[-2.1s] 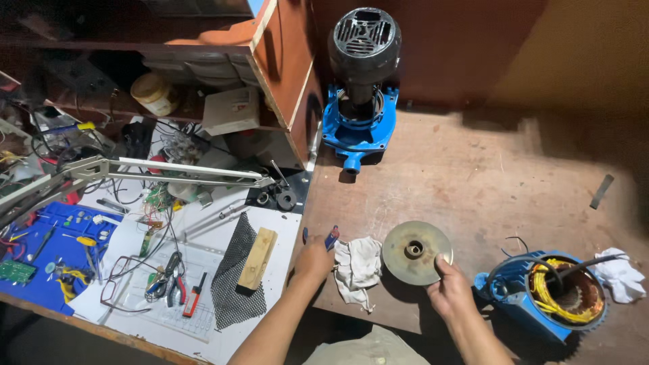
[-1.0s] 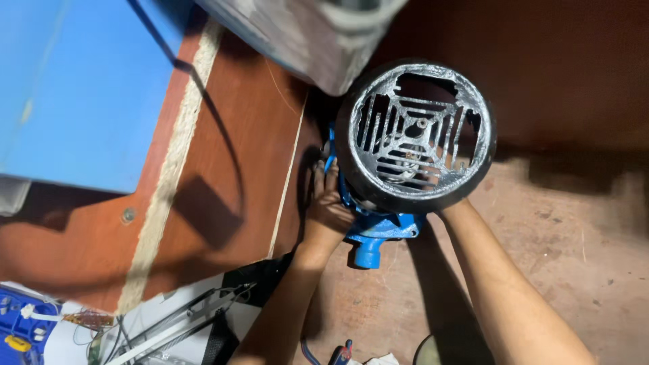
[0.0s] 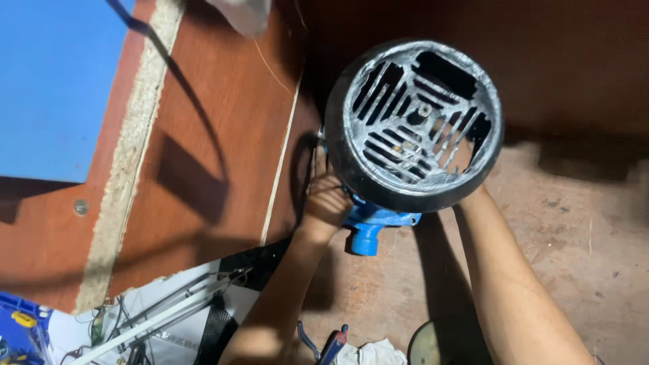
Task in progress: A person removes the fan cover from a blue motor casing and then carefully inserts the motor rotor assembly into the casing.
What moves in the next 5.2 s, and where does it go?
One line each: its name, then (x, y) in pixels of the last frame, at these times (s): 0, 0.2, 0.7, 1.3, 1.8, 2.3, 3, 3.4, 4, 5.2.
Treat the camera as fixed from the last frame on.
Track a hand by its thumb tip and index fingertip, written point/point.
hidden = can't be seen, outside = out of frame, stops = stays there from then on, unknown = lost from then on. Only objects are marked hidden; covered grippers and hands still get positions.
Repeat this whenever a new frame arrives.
black fan cover with grille: (416, 127) (410, 134) hidden (377, 321) (376, 314) stops
rotor assembly on blue flange: (383, 198) (371, 202) outside outside (351, 195) (357, 192) (531, 258) (535, 256) (535, 277) (526, 260)
brass impeller disc: (441, 345) (441, 345) (441, 345) (441, 345) (441, 345) (441, 345) (441, 345) (441, 345) (441, 345) (441, 290)
left hand: (343, 191)/(331, 157) (351, 217)/(329, 151) outside/(384, 210) outside/(387, 357) (366, 186)/(364, 177) (366, 192)/(367, 191) (506, 269)/(509, 262) (509, 272)/(508, 268) (469, 309)/(473, 279) (347, 350)/(342, 362)
right hand: (425, 137)/(426, 123) (482, 155)/(474, 126) outside (435, 221)/(428, 210) (412, 176)/(410, 170) (425, 177)/(420, 178) (557, 286)/(558, 302) (547, 277)/(543, 274) (549, 284)/(548, 270) (443, 315)/(457, 285)

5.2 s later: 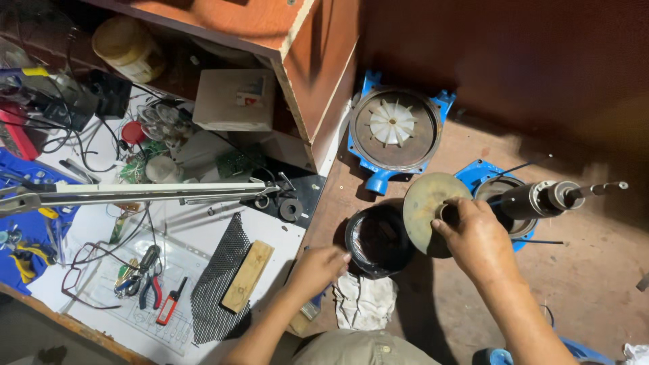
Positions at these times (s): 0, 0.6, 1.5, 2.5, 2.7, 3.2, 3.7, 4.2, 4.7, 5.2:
brass impeller disc: (439, 214) (426, 247) (416, 139) (436, 304) (436, 301) (440, 294) stops
white plastic fan: (391, 123) (403, 120) (367, 181) (347, 214) stops
handful of metal bolts: hidden hidden hidden (409, 135) (404, 136) (443, 245) (440, 265) (441, 253) (478, 325) (447, 319)
left hand: (353, 258)/(346, 270) (405, 148)/(399, 105) (373, 218)/(356, 176) (396, 132)/(401, 130) (386, 133)/(394, 132) (415, 148)/(406, 151) (404, 139)/(393, 140) (423, 194)/(421, 195) (396, 148)/(389, 143) (441, 282)/(437, 271)
right hand: (438, 232)/(451, 213) (422, 262)/(434, 245) (411, 160)/(425, 144) (427, 318)/(444, 306) (430, 316)/(442, 301) (442, 223)/(435, 234) (436, 245)/(431, 256) (445, 229)/(431, 239) (482, 304)/(470, 305) (469, 301)/(440, 297)

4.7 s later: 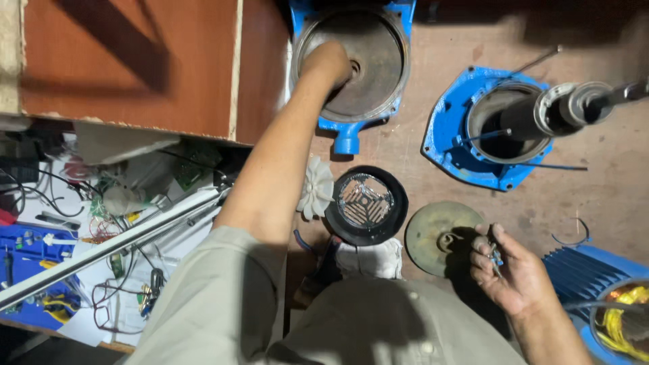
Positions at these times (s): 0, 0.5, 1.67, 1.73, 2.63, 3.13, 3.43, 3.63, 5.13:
handful of metal bolts: (495, 255) (457, 261) (506, 348) (518, 356) hidden hidden outside hidden hidden
left hand: (353, 80)/(344, 76) (436, 236)/(430, 222) (369, 327)/(365, 323) (377, 326)/(373, 323) unknown
right hand: (496, 233)/(483, 237) (478, 238)/(446, 240) (495, 334)/(485, 319) (513, 342)/(503, 329) outside outside outside outside outside

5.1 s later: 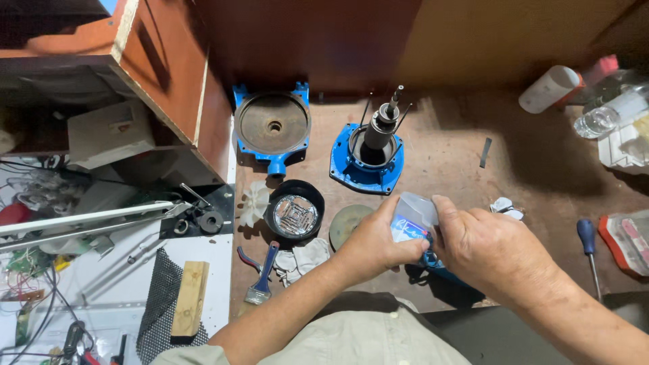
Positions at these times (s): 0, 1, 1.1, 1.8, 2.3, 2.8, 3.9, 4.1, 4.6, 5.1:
small clear plastic container with lid: (414, 220) (384, 220) (382, 217) (381, 235) (376, 245) (384, 256) (383, 246) (385, 248) (360, 241) (376, 262)
left hand: (426, 256)/(417, 221) (393, 261)/(389, 169) (392, 258)/(386, 172) (393, 273)/(403, 204) (395, 286)/(400, 221) (395, 294)/(408, 235) (389, 271)/(397, 233) (380, 274)/(392, 229) (358, 269)/(369, 228) (256, 239)/(262, 203)
right hand: (443, 236)/(446, 209) (425, 190)/(426, 171) (431, 171)/(425, 171) (431, 217)/(417, 197) (399, 268)/(386, 241) (406, 269)/(394, 241) (405, 278)/(407, 238) (387, 286)/(390, 253) (368, 271)/(374, 249) (371, 282)/(382, 261)

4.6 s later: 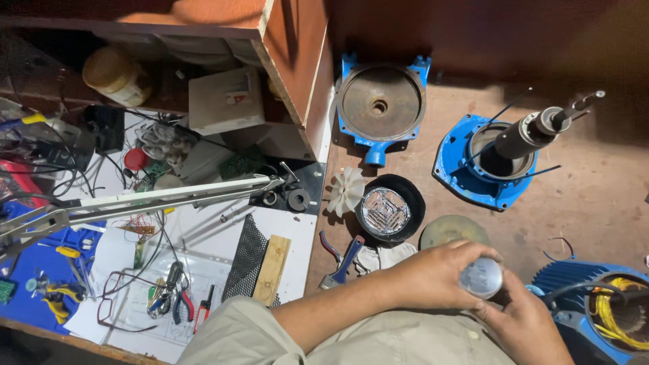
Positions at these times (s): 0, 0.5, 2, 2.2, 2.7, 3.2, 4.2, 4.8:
rotor assembly on blue flange: (497, 155) (497, 155) (497, 155) (497, 155) (497, 155) (499, 158) (466, 130) (383, 93)
white plastic fan: (345, 192) (348, 192) (382, 107) (382, 107) (382, 107) (382, 107) (382, 107) hidden
small clear plastic container with lid: (481, 277) (477, 290) (514, 227) (511, 229) (524, 229) stops
left hand: (479, 316)/(498, 267) (349, 234)/(359, 195) (353, 270)/(360, 246) (344, 286)/(348, 263) (372, 245)/(379, 232) (478, 171)/(456, 160) (444, 132)/(417, 110) (370, 106)/(347, 95)
right hand: (472, 304)/(480, 276) (464, 307)/(479, 285) (496, 232)/(518, 239) (495, 233)/(518, 244) (517, 252)/(533, 245) (517, 161)/(517, 161) (524, 146)/(522, 156) (411, 92)/(420, 93)

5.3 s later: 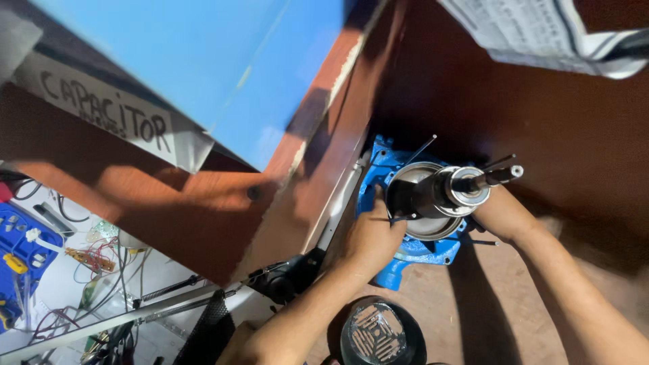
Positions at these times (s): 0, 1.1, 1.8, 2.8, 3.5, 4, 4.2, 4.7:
left hand: (402, 222)/(376, 189) outside outside outside outside outside outside outside
right hand: (461, 207)/(468, 215) outside outside outside outside outside outside outside

